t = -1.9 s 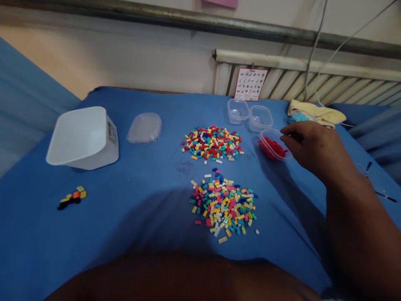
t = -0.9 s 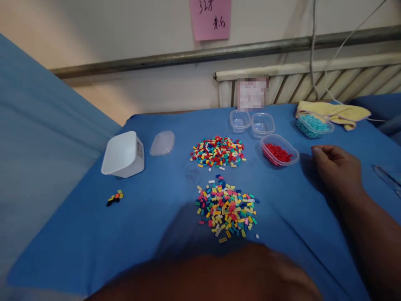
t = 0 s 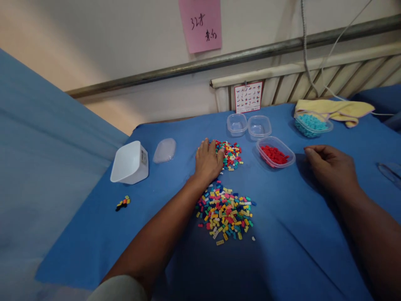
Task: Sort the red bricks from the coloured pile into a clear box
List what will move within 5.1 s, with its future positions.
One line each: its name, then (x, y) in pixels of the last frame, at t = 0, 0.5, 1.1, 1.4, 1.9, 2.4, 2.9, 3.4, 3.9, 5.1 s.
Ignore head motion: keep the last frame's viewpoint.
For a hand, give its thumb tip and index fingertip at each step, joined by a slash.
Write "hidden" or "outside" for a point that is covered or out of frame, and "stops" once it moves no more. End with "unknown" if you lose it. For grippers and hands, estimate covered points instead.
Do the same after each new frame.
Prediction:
pile of mixed bricks with red pieces: (227, 156) (219, 154) (221, 155) (226, 156) stops
left hand: (221, 150)/(214, 142) (244, 159)/(234, 144) (258, 170)/(253, 152) (240, 163)/(242, 147) (228, 157)/(227, 144) (232, 184)/(234, 166) (246, 181)/(245, 163) (244, 189)/(241, 168) (234, 189)/(237, 177) (229, 184)/(243, 170)

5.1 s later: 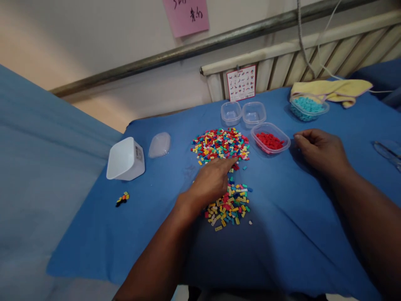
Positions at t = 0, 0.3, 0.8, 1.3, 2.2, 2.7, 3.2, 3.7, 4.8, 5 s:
left hand: (224, 174)/(238, 159) (213, 168)/(224, 155) (221, 173)/(234, 163) (225, 181)/(234, 178) (207, 174)/(217, 173) (204, 177)/(216, 176) (205, 176)/(214, 175) (204, 171)/(214, 163) (214, 172)/(219, 171) (213, 171)/(218, 173)

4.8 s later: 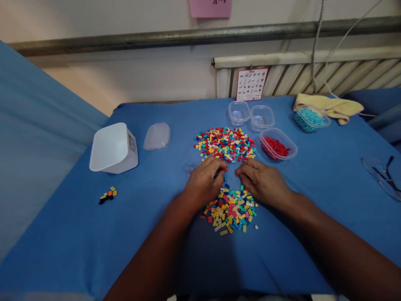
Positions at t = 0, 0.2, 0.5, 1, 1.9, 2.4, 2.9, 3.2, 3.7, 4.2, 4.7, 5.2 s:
small red brick: hidden hidden hidden (233, 174) (239, 178) (285, 144) hidden hidden hidden hidden hidden hidden
left hand: (222, 172)/(227, 171) (221, 171)/(227, 173) (223, 172)/(230, 173) (228, 175)/(234, 176) (234, 179)/(237, 177) (205, 161)/(209, 158) (212, 165)/(219, 161) (212, 164)/(218, 160) (212, 165)/(218, 161) (207, 159)/(211, 155) (204, 155)/(207, 152) (206, 161)/(213, 157)
right hand: (241, 176)/(237, 176) (244, 172)/(238, 172) (283, 144)/(278, 139) (279, 150)/(273, 148) (241, 183)/(239, 181) (288, 148)/(289, 142) (256, 167)/(250, 160) (254, 166)/(247, 157) (260, 167)/(248, 156) (260, 167)/(252, 158) (254, 169)/(250, 166) (254, 172)/(253, 171)

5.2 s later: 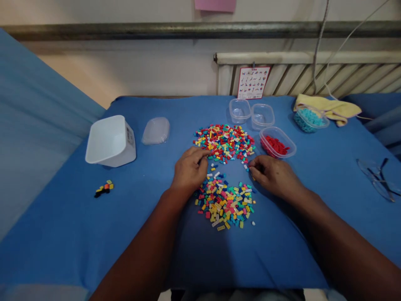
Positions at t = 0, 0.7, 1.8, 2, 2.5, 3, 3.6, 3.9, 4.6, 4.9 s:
left hand: (204, 157)/(212, 153) (211, 159)/(219, 153) (208, 160)/(215, 156) (209, 161)/(216, 157) (215, 163)/(221, 161) (212, 161)/(218, 158) (194, 143)/(197, 151) (196, 141)/(197, 150) (196, 137)/(198, 146) (197, 137)/(199, 146)
right hand: (253, 170)/(251, 169) (267, 160)/(266, 157) (290, 144)/(292, 142) (287, 147)/(285, 144) (249, 164)/(246, 163) (246, 169)/(244, 169) (269, 156)/(266, 153) (233, 166)/(230, 163) (231, 169)/(230, 168) (233, 166)/(234, 167)

